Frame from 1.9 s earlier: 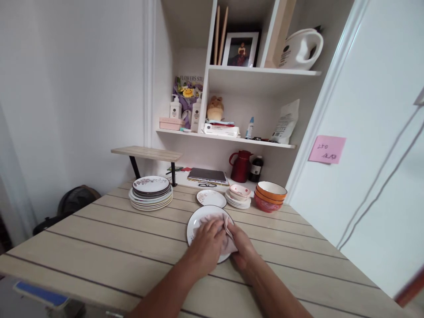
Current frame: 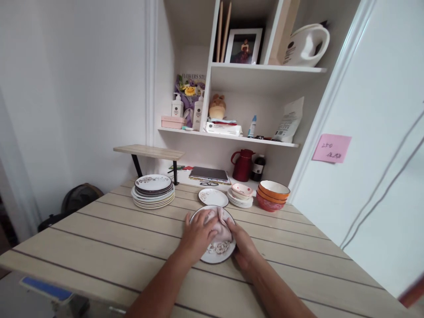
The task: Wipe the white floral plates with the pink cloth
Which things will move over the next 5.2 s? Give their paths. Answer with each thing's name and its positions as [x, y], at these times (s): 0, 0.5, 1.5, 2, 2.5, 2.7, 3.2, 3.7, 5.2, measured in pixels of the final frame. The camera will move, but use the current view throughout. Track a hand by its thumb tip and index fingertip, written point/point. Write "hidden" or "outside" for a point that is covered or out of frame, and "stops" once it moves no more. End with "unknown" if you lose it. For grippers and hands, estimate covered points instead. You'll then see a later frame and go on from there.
white floral plate with dark rim: [213, 234] [217, 229] [216, 230] [216, 228] [217, 228] [216, 226] [216, 230] [210, 233] [218, 225]
pink cloth: [219, 225] [217, 223] [229, 234] [226, 230] [217, 228] [229, 239] [211, 222] [219, 223] [214, 222]
left hand: [214, 232]/[219, 219] [213, 229]/[216, 217] [224, 244]/[232, 226] [225, 242]/[233, 239] [214, 233]/[218, 225] [224, 244]/[233, 237] [209, 228]/[212, 221] [215, 227]/[220, 221] [211, 228]/[217, 219]

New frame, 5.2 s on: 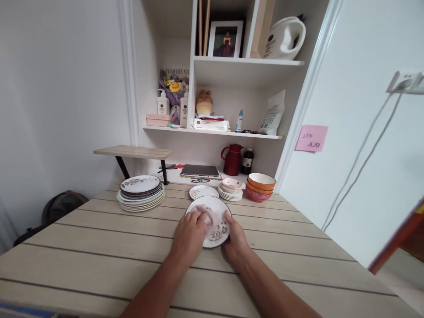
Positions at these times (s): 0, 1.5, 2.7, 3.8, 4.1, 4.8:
white floral plate with dark rim: [208, 222] [209, 222] [202, 231] [205, 227] [208, 224] [210, 219]
pink cloth: [204, 219] [207, 220] [215, 226] [215, 224] [212, 219] [213, 217]
left hand: [202, 226]/[207, 216] [201, 225]/[204, 218] [208, 231]/[215, 214] [209, 231]/[215, 216] [207, 226]/[210, 207] [208, 226]/[207, 222]

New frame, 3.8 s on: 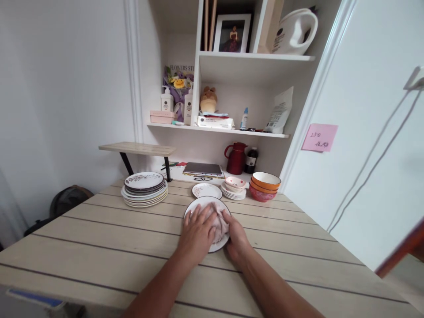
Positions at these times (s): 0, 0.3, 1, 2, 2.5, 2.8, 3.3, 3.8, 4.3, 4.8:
white floral plate with dark rim: [207, 224] [211, 221] [212, 217] [210, 219] [210, 219] [210, 219] [210, 219] [210, 217] [209, 218] [206, 223]
left hand: [212, 228]/[218, 214] [210, 223]/[213, 205] [211, 224]/[210, 220] [219, 233]/[227, 225] [212, 225]/[218, 216] [215, 230]/[223, 221] [215, 230]/[224, 221] [214, 229]/[221, 221] [213, 230]/[222, 222] [211, 225]/[217, 215]

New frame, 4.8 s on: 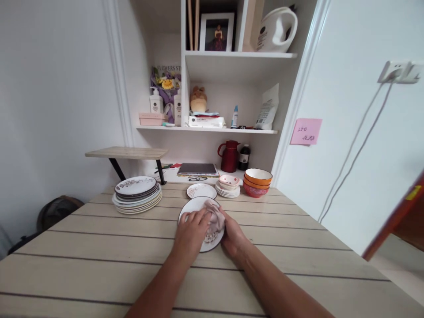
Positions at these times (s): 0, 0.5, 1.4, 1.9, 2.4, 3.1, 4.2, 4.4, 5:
pink cloth: [213, 218] [210, 220] [212, 226] stops
right hand: [218, 207]/[209, 213] [220, 206]/[210, 209] [213, 217]/[210, 207] [212, 220]/[210, 209] [212, 220]/[209, 209] [212, 220]/[208, 209] [219, 205]/[205, 210] stops

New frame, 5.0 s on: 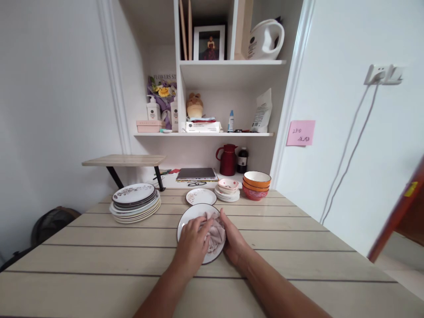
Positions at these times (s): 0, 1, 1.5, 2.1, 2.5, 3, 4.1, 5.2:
white floral plate with dark rim: [201, 233] [202, 233] [202, 233] [202, 228] [202, 224] [204, 224] [209, 220] [199, 228]
pink cloth: [213, 232] [209, 227] [209, 230] [197, 222] [209, 229] [207, 226] [209, 228] [194, 217]
left hand: [205, 236]/[214, 220] [203, 232]/[206, 216] [204, 234]/[206, 227] [195, 228]/[194, 224] [201, 236]/[210, 220] [196, 229]/[204, 218] [196, 231]/[203, 218] [186, 222]/[189, 208]
right hand: [220, 209]/[204, 217] [220, 209]/[204, 217] [217, 211]/[207, 216] [218, 213]/[209, 214] [217, 213]/[213, 211] [215, 215]/[208, 215] [221, 212]/[209, 215] [215, 213]/[201, 216]

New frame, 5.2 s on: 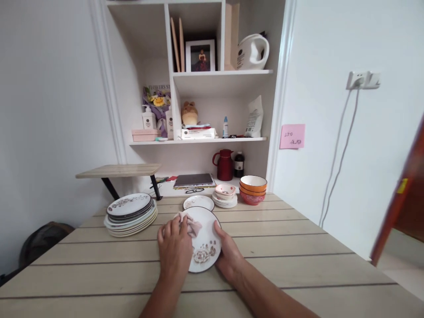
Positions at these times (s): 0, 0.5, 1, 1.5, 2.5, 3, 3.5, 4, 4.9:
white floral plate with dark rim: [197, 238] [205, 229] [207, 227] [197, 246] [197, 246] [204, 233] [211, 229] [203, 237] [208, 230]
pink cloth: [191, 226] [204, 233] [214, 246] [188, 226] [189, 227] [219, 247] [206, 239] [212, 244] [210, 238]
left hand: [183, 233]/[187, 217] [193, 243]/[197, 216] [206, 252]/[213, 239] [189, 233]/[191, 219] [187, 233]/[188, 218] [207, 249]/[221, 239] [196, 244]/[203, 234] [206, 246]/[214, 234] [195, 241]/[205, 226]
right hand: [213, 222]/[199, 225] [221, 218]/[208, 220] [222, 217]/[209, 223] [208, 224]/[198, 229] [209, 225]/[199, 229] [218, 218]/[208, 229] [223, 216]/[214, 221] [216, 220]/[206, 226] [222, 217]/[211, 222]

